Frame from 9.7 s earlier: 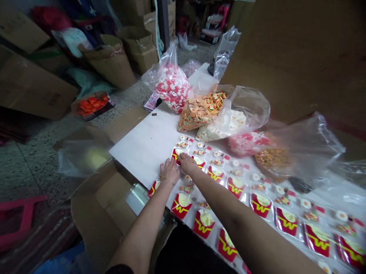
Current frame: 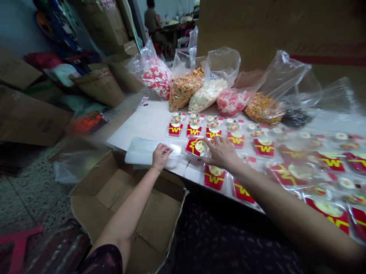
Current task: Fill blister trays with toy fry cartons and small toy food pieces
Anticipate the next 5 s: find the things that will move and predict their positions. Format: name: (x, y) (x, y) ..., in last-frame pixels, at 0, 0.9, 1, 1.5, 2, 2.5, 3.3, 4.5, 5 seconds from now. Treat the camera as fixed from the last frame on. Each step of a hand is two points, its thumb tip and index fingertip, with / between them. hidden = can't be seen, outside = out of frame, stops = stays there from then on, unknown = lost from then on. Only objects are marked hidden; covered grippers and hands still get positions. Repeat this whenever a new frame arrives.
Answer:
blister tray of toy food: (203, 148) (256, 261) (258, 262) (265, 250) (265, 273) (265, 273) outside (191, 254) (159, 196)
clear plastic bag: (157, 155) (183, 270) (181, 268) (189, 255) (202, 268) outside outside (198, 256) (161, 197)
left hand: (171, 150)/(172, 151) (216, 261)/(215, 245) (214, 254)/(211, 235) (218, 241)/(212, 249) (216, 244)/(214, 255) (241, 267)/(245, 261) (270, 273)/outside (220, 269)/(225, 223) (169, 202)/(177, 194)
right hand: (203, 159)/(206, 138) outside/(256, 242) outside/(258, 242) outside/(266, 230) outside/(265, 252) outside/(262, 248) (298, 261)/(281, 258) (240, 257)/(226, 246) (255, 214)/(243, 206)

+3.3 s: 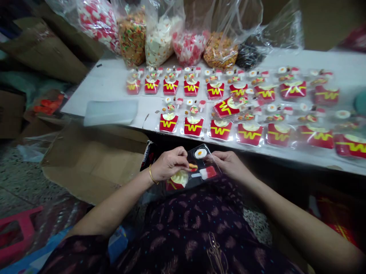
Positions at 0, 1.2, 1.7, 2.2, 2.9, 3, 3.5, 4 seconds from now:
blister tray of toy food: (190, 172) (135, 172) (132, 155) stops
blister tray of toy food: (169, 116) (169, 116) (169, 116) (157, 113) (159, 99) (158, 98) (192, 104) (193, 111)
clear plastic bag: (180, 177) (140, 170) (132, 155) stops
clear plastic bag: hidden hidden hidden hidden (120, 114) (120, 115) (141, 123) (139, 125)
left hand: (189, 167)/(189, 170) (162, 178)/(162, 146) (140, 158)/(148, 151) (120, 114)/(121, 108) (130, 115)/(129, 112) (129, 113)/(129, 113) (160, 125)/(159, 123) (158, 117)/(156, 119)
right hand: (208, 156)/(204, 161) (166, 161)/(163, 161) (183, 134)/(180, 134) (149, 127)/(145, 125) (165, 105)/(152, 85) (164, 104)/(153, 83) (194, 115)/(194, 87) (194, 122)/(198, 97)

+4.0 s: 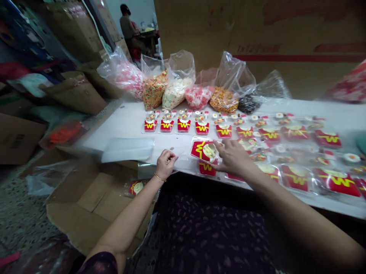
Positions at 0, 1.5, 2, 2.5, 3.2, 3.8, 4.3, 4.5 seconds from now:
blister tray of toy food: (208, 151) (224, 227) (222, 228) (217, 227) (212, 230) (213, 231) (217, 233) (203, 256)
clear plastic bag: (159, 164) (182, 239) (182, 239) (183, 241) (182, 250) (200, 237) (207, 236) (196, 253)
left hand: (176, 157)/(175, 159) (189, 208)/(186, 213) (191, 206)/(190, 210) (199, 218)/(200, 206) (200, 223)/(201, 226) (204, 218)/(205, 221) (206, 221)/(209, 225) (216, 220)/(219, 225)
right hand: (212, 164)/(214, 141) (239, 245)/(223, 209) (237, 244)/(220, 209) (229, 239)/(211, 206) (221, 243)/(202, 205) (229, 206)/(225, 198) (234, 210)/(229, 205) (217, 225)/(216, 219)

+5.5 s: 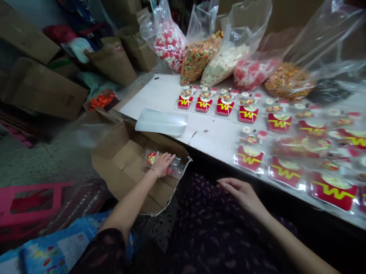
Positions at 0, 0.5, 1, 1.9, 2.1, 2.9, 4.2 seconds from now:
blister tray of toy food: (251, 151) (249, 148) (231, 143) (242, 142) (240, 142) (224, 147) (221, 143)
clear plastic bag: hidden hidden (166, 123) (190, 134) (189, 134) (185, 141) (221, 140)
left hand: (165, 171)/(175, 155) (169, 134)/(168, 127) (174, 125)/(174, 125) (208, 141)/(207, 143) (205, 138)/(204, 139) (202, 131)/(202, 133) (236, 143)/(238, 145)
right hand: (222, 183)/(218, 184) (237, 165)/(230, 160) (245, 149)/(228, 130) (238, 154)/(253, 135) (237, 157)/(250, 137) (228, 163)/(228, 141) (241, 145)/(237, 149)

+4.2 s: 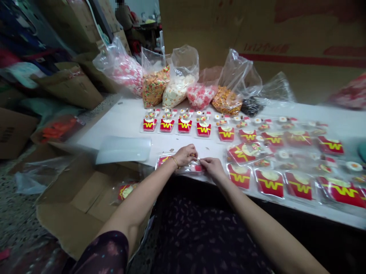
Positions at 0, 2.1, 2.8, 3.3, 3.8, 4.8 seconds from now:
blister tray of toy food: (180, 164) (130, 192) stops
blister tray of toy food: (248, 152) (226, 147) (208, 151) (197, 158) (189, 162) (185, 161)
clear plastic bag: (174, 164) (132, 192) stops
clear plastic bag: hidden (129, 150) (159, 156) (154, 162) (154, 161) (161, 163)
left hand: (196, 159)/(197, 160) (136, 151)/(137, 151) (177, 157)/(177, 159) (176, 153)/(176, 155) (172, 147)/(173, 151) (181, 158)/(182, 160)
right hand: (199, 160)/(198, 163) (231, 156)/(224, 136) (209, 162)/(210, 140) (196, 169)/(198, 148) (194, 175)/(190, 154) (194, 171)/(189, 146)

